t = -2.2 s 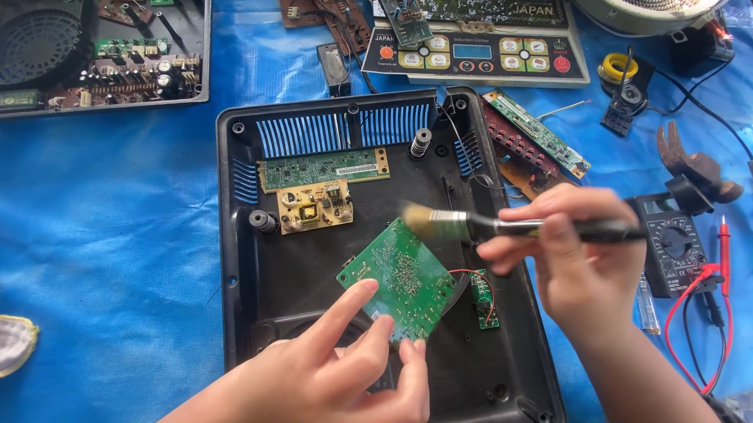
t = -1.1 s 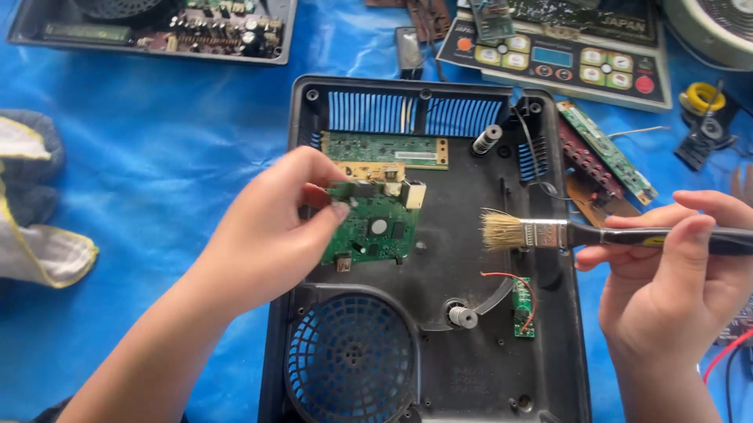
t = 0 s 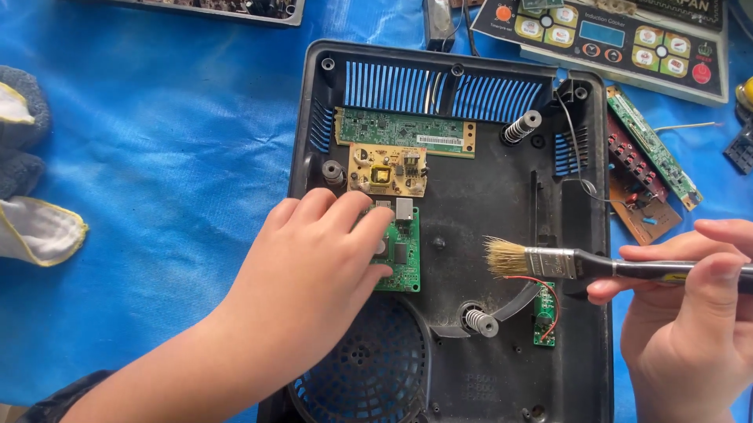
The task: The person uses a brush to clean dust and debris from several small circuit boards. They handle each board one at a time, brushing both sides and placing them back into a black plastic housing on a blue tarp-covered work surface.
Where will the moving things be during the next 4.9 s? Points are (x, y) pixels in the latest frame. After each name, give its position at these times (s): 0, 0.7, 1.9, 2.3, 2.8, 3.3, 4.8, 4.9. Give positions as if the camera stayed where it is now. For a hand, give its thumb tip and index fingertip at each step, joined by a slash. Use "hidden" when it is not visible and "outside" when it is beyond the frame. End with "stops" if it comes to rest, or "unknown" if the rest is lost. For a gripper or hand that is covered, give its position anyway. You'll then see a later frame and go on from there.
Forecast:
black-handled paintbrush: (624, 269) (612, 271) outside outside (721, 165) (731, 177) (660, 293) (571, 283)
square green circuit board: (386, 247) (375, 240) (374, 236) (371, 238) (368, 238) (370, 237) (340, 227) (340, 227)
long green circuit board with gold ends: (654, 147) (654, 147) (654, 147) (654, 147) (657, 140) (683, 137) (449, 234) (450, 236)
left hand: (382, 274)/(374, 239) (363, 246)/(349, 230) (345, 216)/(336, 242) (339, 217)/(339, 239) (343, 225)/(339, 235) (342, 223)/(341, 235) (439, 176)/(500, 221) (429, 175)/(500, 211)
right hand: (729, 256)/(699, 226) (707, 264)/(679, 239) outside outside/(744, 163) (654, 168)/(684, 188) (708, 159)/(689, 187) outside/(672, 309) (595, 364)/(561, 310)

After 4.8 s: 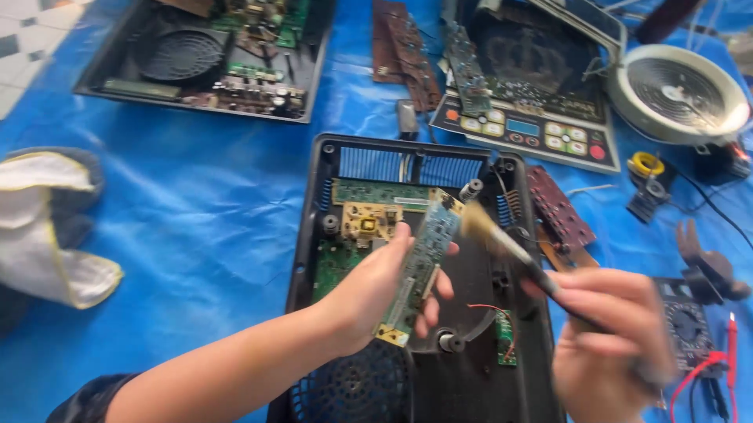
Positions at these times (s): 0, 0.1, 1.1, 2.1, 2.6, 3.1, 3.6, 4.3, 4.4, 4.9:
black-handled paintbrush: (553, 289) (497, 286) (484, 294) (608, 258) (499, 312) (498, 296) (483, 309) (483, 319) (516, 314) (508, 333)
long green circuit board with gold ends: (420, 268) (420, 269) (420, 253) (349, 198) (411, 239) (414, 244) (414, 253) (410, 249) (409, 244) (405, 237)
left hand: (409, 223)/(457, 257) (402, 221)/(456, 249) (417, 220)/(448, 268) (346, 189)/(391, 170) (409, 214)/(446, 226) (413, 213)/(451, 227) (412, 217)/(443, 264) (411, 212)/(453, 230) (407, 208)/(448, 223) (397, 207)/(442, 220)
right hand: (621, 345)/(567, 303) (516, 338)/(495, 308) (513, 347)/(493, 336) (653, 317)/(645, 282) (530, 346)/(517, 346) (485, 352)/(487, 269) (499, 380)/(478, 299) (506, 372)/(468, 300) (535, 365)/(501, 321) (534, 379)/(500, 334)

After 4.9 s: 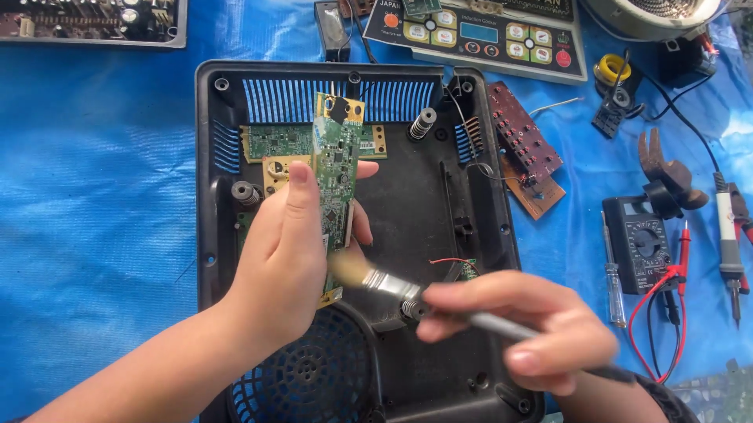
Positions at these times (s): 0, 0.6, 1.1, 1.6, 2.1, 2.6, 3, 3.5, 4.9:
black-handled paintbrush: (471, 315) (435, 299) (525, 240) (463, 324) (459, 305) (504, 274) (439, 299) (486, 281) (442, 274)
long green circuit board with gold ends: (335, 200) (343, 204) (288, 155) (359, 196) (359, 211) (370, 215) (330, 184) (354, 198) (340, 194)
left hand: (303, 171)/(379, 173) (304, 163)/(384, 175) (247, 113)/(351, 121) (338, 151)/(400, 197) (336, 158)/(405, 210) (323, 184)/(415, 224) (264, 168)/(383, 175) (302, 184)/(399, 201) (286, 166)/(388, 188)
right hand: (505, 373)/(461, 315) (508, 370)/(466, 369) (610, 311)/(587, 299) (478, 379)/(418, 280) (497, 355)/(475, 361) (541, 380)/(475, 295) (464, 399)/(448, 346) (513, 377)/(478, 334) (495, 332)/(467, 304)

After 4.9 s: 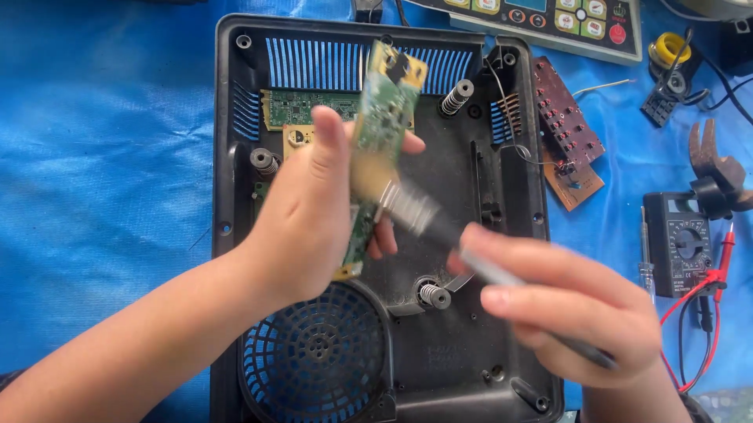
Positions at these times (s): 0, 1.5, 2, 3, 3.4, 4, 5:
black-handled paintbrush: (476, 258) (460, 318) (635, 204) (603, 207) (590, 213) (590, 213) outside
long green circuit board with gold ends: (374, 162) (328, 131) (354, 151) (389, 223) (391, 226) (392, 264) (392, 264)
left hand: (320, 122)/(423, 160) (234, 71)/(403, 122) (352, 108)/(381, 133) (387, 191)/(368, 191) (401, 242)/(396, 186) (386, 270)/(391, 204) (384, 264)/(391, 205)
right hand: (534, 325)/(501, 292) (517, 386)/(465, 343) outside/(731, 200) outside/(690, 190) (748, 233)/(674, 199) (742, 232)/(679, 201) outside

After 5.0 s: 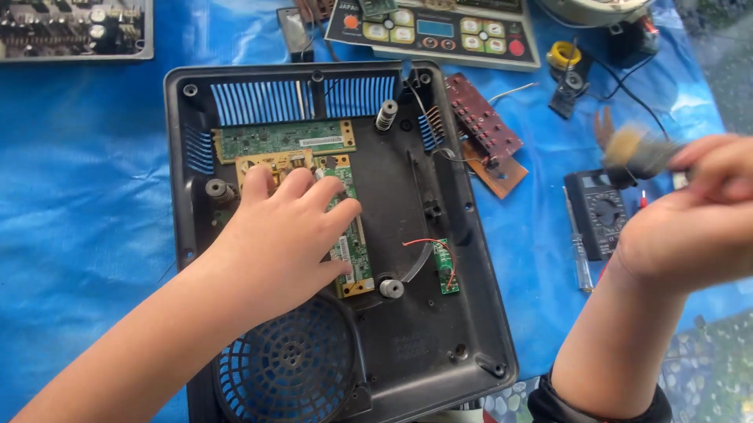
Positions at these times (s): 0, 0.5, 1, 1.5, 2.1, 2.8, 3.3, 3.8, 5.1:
black-handled paintbrush: (671, 157) (510, 130) (559, 121) (551, 253) (520, 291) (399, 258) (429, 246) (459, 219) (441, 234)
maroon button circuit board with green back: (481, 118) (480, 116) (501, 91) (424, 134) (331, 218) (319, 196) (307, 179) (296, 184) (309, 181)
left hand: (344, 268)/(342, 214) (363, 250)/(369, 201) (377, 228)/(391, 200) (349, 187)/(395, 187) (245, 151)/(410, 192) (274, 137)/(379, 169) (288, 127)/(336, 163) (280, 131)/(296, 161) (272, 141)/(290, 183)
right hand: outside/(681, 179) (477, 159)/(487, 117) (525, 107)/(528, 110) (496, 187)/(498, 190) (640, 323)/(540, 251) (454, 332)/(432, 310) (454, 267)/(460, 289) (499, 256)/(506, 245) (500, 284)/(469, 265)

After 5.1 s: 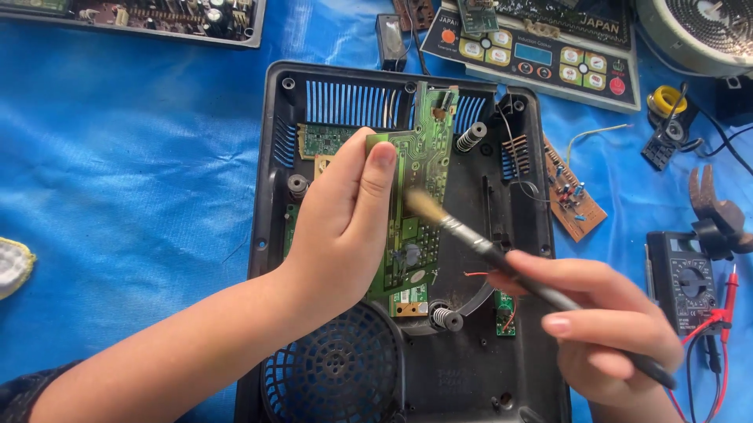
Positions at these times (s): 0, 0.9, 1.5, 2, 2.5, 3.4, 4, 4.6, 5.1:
black-handled paintbrush: (535, 282) (537, 290) (534, 334) (521, 253) (522, 249) (528, 280) (506, 318) (514, 313) (518, 312)
maroon button circuit board with green back: (412, 200) (406, 200) (413, 213) (407, 226) (408, 223) (420, 215) (416, 226) (402, 212) (403, 218)
left hand: (386, 154)/(388, 197) (387, 148)/(381, 193) (395, 151)/(386, 196) (402, 157)/(387, 209) (399, 156)/(388, 207) (408, 169)/(383, 210) (399, 168)/(383, 216) (377, 148)/(363, 201) (388, 153)/(369, 204)
right hand: (608, 357)/(560, 322) (594, 331)/(543, 320) (594, 353)/(533, 314) (563, 322)/(537, 280) (560, 299)/(530, 250) (553, 358)/(530, 336) (548, 411)/(520, 390) (545, 379)/(498, 344) (542, 378)/(530, 372)

